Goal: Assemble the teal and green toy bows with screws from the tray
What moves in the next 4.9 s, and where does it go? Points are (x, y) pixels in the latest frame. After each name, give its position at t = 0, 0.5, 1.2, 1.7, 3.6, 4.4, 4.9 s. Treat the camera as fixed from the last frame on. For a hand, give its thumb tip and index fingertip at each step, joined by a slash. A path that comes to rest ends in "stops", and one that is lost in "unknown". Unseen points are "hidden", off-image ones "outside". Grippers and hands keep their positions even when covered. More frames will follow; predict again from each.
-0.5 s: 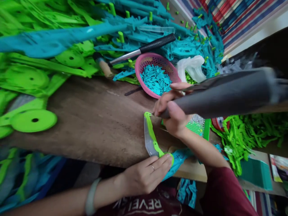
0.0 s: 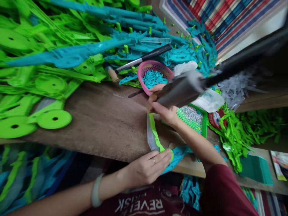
grey electric screwdriver: (240, 118) (270, 141) (206, 98) stops
teal toy bow body: (184, 151) (158, 139) (153, 135) hidden (171, 152) stops
green bow limb with clear blade: (154, 135) (134, 118) (129, 116) stops
left hand: (162, 168)/(171, 160) (135, 174)/(152, 153) (161, 153)/(168, 148) unknown

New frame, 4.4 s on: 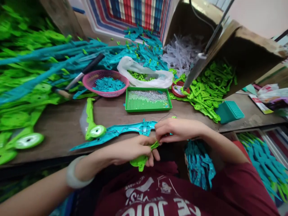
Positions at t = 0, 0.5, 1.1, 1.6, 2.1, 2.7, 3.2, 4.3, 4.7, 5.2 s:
green bow limb half with disc: (145, 155) (149, 156) (157, 133) (156, 127) (156, 120) (150, 117) (155, 123) (162, 131) (159, 137) (158, 126)
left hand: (151, 157)/(159, 159) (155, 160)/(159, 166) (163, 136)/(161, 142) (155, 136)/(155, 141) (152, 129)/(155, 128) (154, 127)/(153, 126) (158, 129)/(156, 139) (167, 137)/(163, 146) (163, 132)/(165, 146) (163, 134)/(163, 133)
right hand: (160, 144)/(163, 149) (160, 145)/(162, 148) (167, 124)/(163, 122) (169, 134)/(168, 136) (169, 138)/(165, 132) (166, 128)/(167, 131) (162, 138)/(162, 139) (172, 122)/(169, 126) (172, 123)/(170, 126) (168, 129)/(168, 133)

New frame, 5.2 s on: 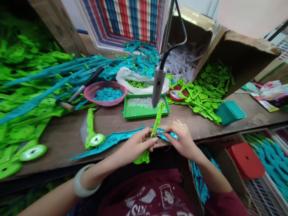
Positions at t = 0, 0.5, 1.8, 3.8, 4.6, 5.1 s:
green bow limb half with disc: (154, 131) (149, 125) (142, 163) (115, 157) (126, 118) (110, 112)
left hand: (159, 139)/(160, 138) (159, 134)/(156, 131) (156, 165)/(153, 171) (94, 170)/(89, 173) (127, 134)/(129, 138) (117, 123)/(122, 119)
right hand: (164, 133)/(164, 137) (169, 134)/(170, 138) (156, 153)/(156, 155) (137, 142)/(129, 144) (136, 123)/(137, 116) (132, 134)/(130, 138)

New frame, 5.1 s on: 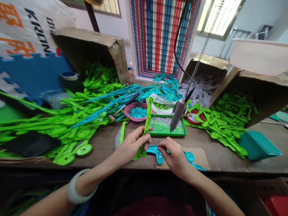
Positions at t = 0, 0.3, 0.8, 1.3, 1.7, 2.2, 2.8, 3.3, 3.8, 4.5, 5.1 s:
green bow limb half with disc: (147, 127) (148, 129) (151, 131) (158, 135) (150, 131) (152, 134) (159, 138) (163, 141) (166, 141) (169, 151) (169, 151)
left hand: (151, 136)/(153, 134) (152, 135)/(153, 137) (155, 137)/(156, 142) (159, 142)/(155, 153) (154, 136)/(152, 144) (155, 139)/(155, 142) (162, 140)/(158, 154) (167, 146)/(168, 148) (169, 146)/(167, 157) (167, 157)/(163, 168) (165, 159)/(167, 168)
right hand: (159, 147)/(157, 151) (164, 145)/(162, 147) (164, 137)/(166, 118) (170, 125)/(169, 129) (168, 135)/(169, 135) (163, 134)/(166, 136) (167, 137)/(164, 136) (168, 138)/(170, 142) (172, 139)/(172, 143) (172, 152)/(171, 153) (172, 153)/(169, 153)

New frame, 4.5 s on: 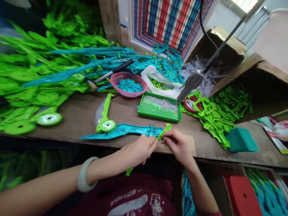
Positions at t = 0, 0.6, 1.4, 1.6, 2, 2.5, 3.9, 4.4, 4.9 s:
green bow limb half with disc: (160, 136) (160, 137) (164, 139) (164, 139) (181, 135) (202, 136) (189, 137) stops
left hand: (157, 142)/(151, 153) (154, 144)/(154, 153) (157, 148)/(159, 151) (161, 148)/(160, 154) (167, 130)/(168, 122) (183, 142)/(181, 145) (180, 145)/(178, 150) (180, 140)/(175, 144) (175, 139)/(172, 144)
right hand: (164, 138)/(162, 140) (164, 139)/(160, 139) (166, 141)/(164, 141) (167, 143)/(165, 143) (192, 132)/(192, 132) (216, 130)/(219, 135) (186, 140)/(184, 145) (184, 140)/(183, 143) (185, 139)/(184, 140)

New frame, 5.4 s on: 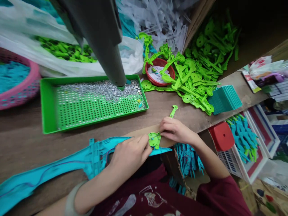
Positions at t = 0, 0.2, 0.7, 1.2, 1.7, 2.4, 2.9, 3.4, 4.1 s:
teal toy bow body: (76, 160) (76, 160) (76, 160) (76, 160) (76, 160) (68, 168) (92, 176) (90, 176) (73, 170)
left hand: (145, 142)/(144, 149) (145, 141)/(144, 149) (150, 144)/(150, 150) (143, 142)/(142, 146) (141, 141)/(138, 146) (141, 141)/(139, 145) (137, 142)/(134, 146) (136, 143)/(129, 147) (134, 142)/(131, 148)
right hand: (159, 134)/(162, 136) (157, 133)/(161, 135) (157, 133)/(158, 137) (157, 142)/(153, 138) (148, 144)/(149, 144) (147, 145)/(149, 146) (145, 145)/(147, 147) (146, 147)/(146, 147) (144, 147)/(141, 144)

